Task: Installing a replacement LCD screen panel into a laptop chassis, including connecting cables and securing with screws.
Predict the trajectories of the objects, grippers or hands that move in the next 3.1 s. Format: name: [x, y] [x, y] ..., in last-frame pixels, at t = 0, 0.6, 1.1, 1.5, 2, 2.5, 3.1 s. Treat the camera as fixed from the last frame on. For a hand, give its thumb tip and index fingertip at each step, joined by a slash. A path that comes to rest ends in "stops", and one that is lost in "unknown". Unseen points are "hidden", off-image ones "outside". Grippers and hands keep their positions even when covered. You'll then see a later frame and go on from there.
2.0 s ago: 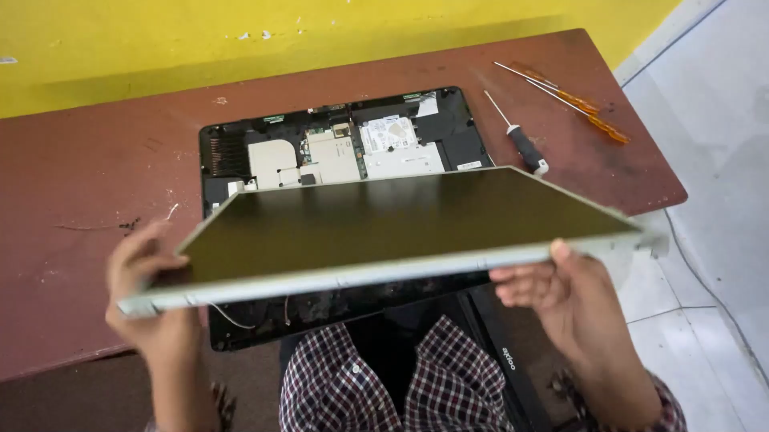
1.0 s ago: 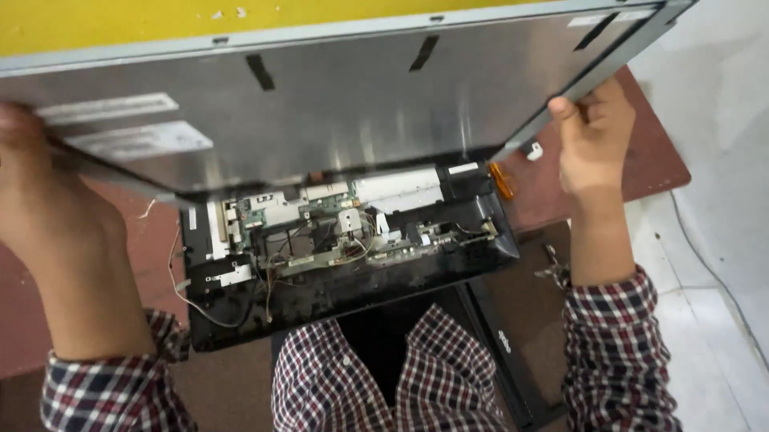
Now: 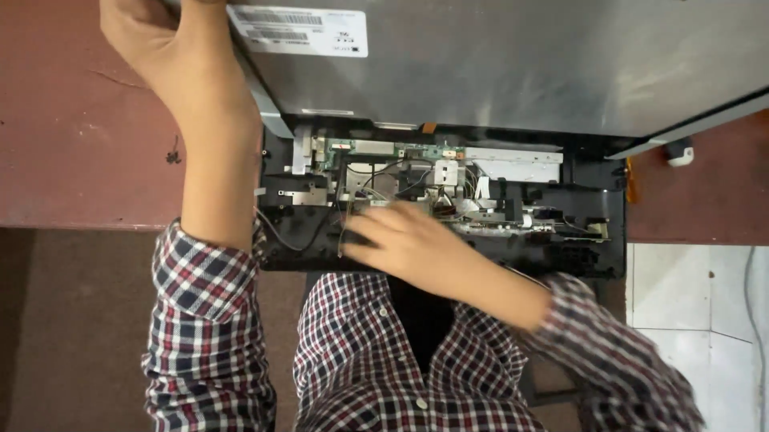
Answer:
LCD screen panel: [481, 60] [494, 24] [458, 53] [427, 74] [485, 53] [492, 5] [496, 21]
thin yellowish wire bundle: [451, 220] [525, 199] [597, 179] [489, 232] [489, 232] [488, 231] [620, 205]
left hand: outside/[177, 18] outside outside [155, 9]/[156, 4] outside outside outside
right hand: [369, 252]/[350, 239] [620, 176]/[598, 162] outside outside [585, 169]/[568, 158] [532, 166]/[541, 153] [745, 188]/[747, 177]

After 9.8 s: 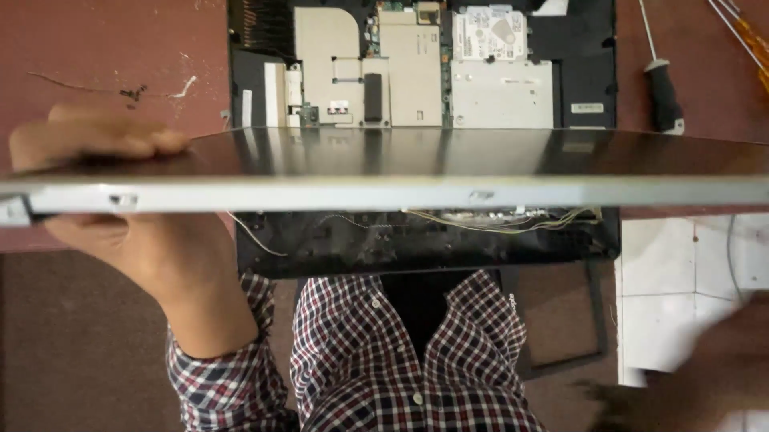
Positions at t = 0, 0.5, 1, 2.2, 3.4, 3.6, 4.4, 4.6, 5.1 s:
LCD screen panel: [402, 168] [437, 200] [443, 189] [424, 18] outside outside outside outside outside
grey display cable with yellow-tipped connector: [244, 228] hidden hidden [238, 232] [232, 214] [238, 213] [362, 194] [368, 170] [343, 154]
left hand: [117, 165]/[116, 147] [149, 281]/[132, 158] [77, 275]/[142, 190] [99, 7]/[111, 19] outside outside/[107, 20] outside/[69, 17] [220, 60]/[231, 56] [254, 54]/[247, 60]
right hand: [628, 310]/[591, 273] [705, 166]/[660, 172] [687, 145]/[670, 124] [265, 216]/[210, 208] [361, 166]/[315, 134] [308, 140]/[294, 136] [386, 117]/[376, 90] [344, 94]/[361, 49] [362, 106]/[332, 54]

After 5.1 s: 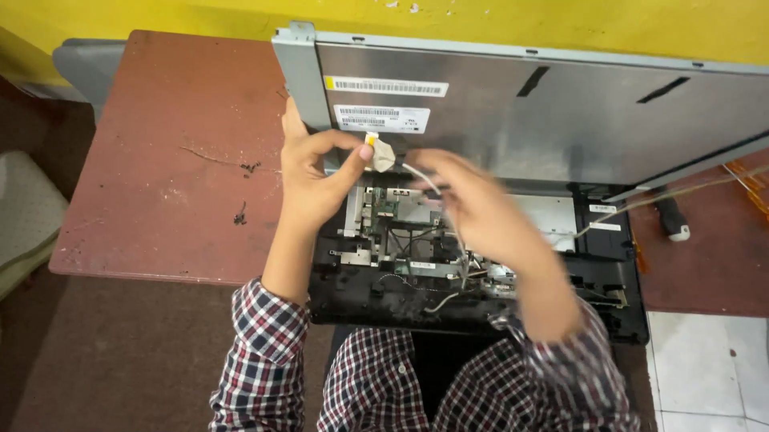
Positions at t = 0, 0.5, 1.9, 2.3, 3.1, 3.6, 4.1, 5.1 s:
LCD screen panel: [505, 118] [505, 120] [502, 106] [508, 109] [501, 113] [501, 114] [502, 114] [501, 100]
grey display cable with yellow-tipped connector: [447, 210] [449, 276] [500, 249] [502, 246] [497, 249] [497, 250] [499, 251] [489, 256]
left hand: [372, 146]/[366, 149] [373, 151]/[365, 159] [344, 118]/[274, 79] [344, 116]/[279, 80] [342, 116]/[275, 79] [342, 117]/[276, 80] [341, 119]/[277, 82] [339, 113]/[276, 74]
right hand: [434, 185]/[421, 150] [365, 179]/[376, 132] [461, 166]/[474, 189] [462, 161]/[475, 188] [458, 162]/[470, 185] [461, 167]/[480, 189] [457, 171]/[467, 190] [455, 174]/[417, 174]

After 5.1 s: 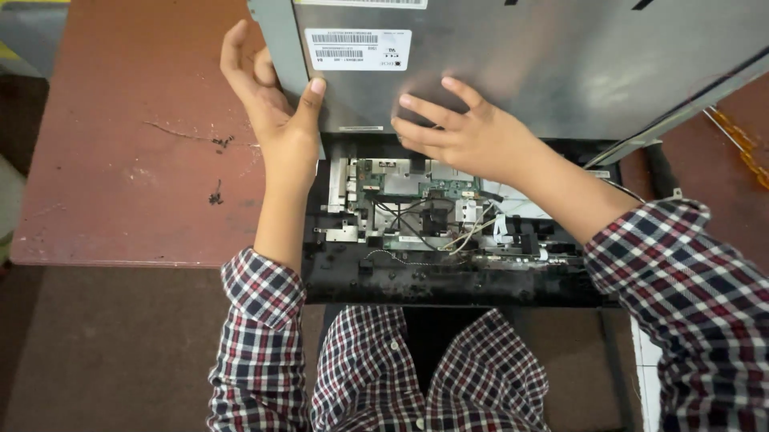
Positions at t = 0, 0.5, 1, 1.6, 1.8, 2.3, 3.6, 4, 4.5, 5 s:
LCD screen panel: [493, 54] [493, 144] [519, 188] [489, 126] [479, 138] [468, 152] [466, 155] [467, 152] [464, 152] [461, 157]
grey display cable with yellow-tipped connector: [481, 226] [446, 258] stops
left hand: [317, 75]/[244, 30] [206, 199]/[265, 190] [306, 292]/[287, 195] [333, 155]/[313, 103] [335, 158]/[324, 119] [328, 166]/[335, 141] [306, 229]/[311, 245] [307, 228]/[307, 237] [304, 217]/[292, 217] [360, 150]/[343, 105]
right hand: [444, 143]/[405, 143] [732, 249]/[690, 228] [719, 216]/[720, 150] [660, 148]/[698, 113] [637, 149]/[658, 112] [616, 155]/[632, 123] [616, 204]/[622, 189] [620, 205]/[628, 190] [619, 212]/[628, 197] [560, 162]/[582, 118]

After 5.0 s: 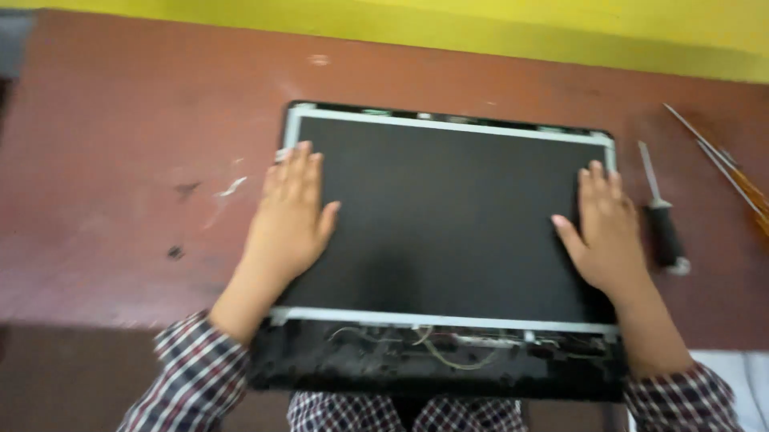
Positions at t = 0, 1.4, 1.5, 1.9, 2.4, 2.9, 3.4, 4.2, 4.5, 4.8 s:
orange-handled screwdriver: hidden [583, 232] [435, 239] [257, 217] [257, 214] [278, 213] [312, 204] stops
small black screw: hidden hidden hidden hidden [153, 195] [179, 209] [211, 234] stops
left hand: [334, 204]/[316, 155] [296, 242]/[267, 216] [292, 245]/[263, 216] [272, 297]/[257, 257] [272, 293]/[256, 258] [208, 254]/[205, 233] [219, 242]/[219, 219] [225, 241]/[220, 237] stops
right hand: [557, 220]/[585, 173] [581, 270]/[606, 253] [465, 279]/[484, 255] [286, 234]/[280, 210] [281, 230]/[279, 210] [307, 216]/[309, 202] [347, 180]/[348, 183] [357, 173]/[354, 180] stops

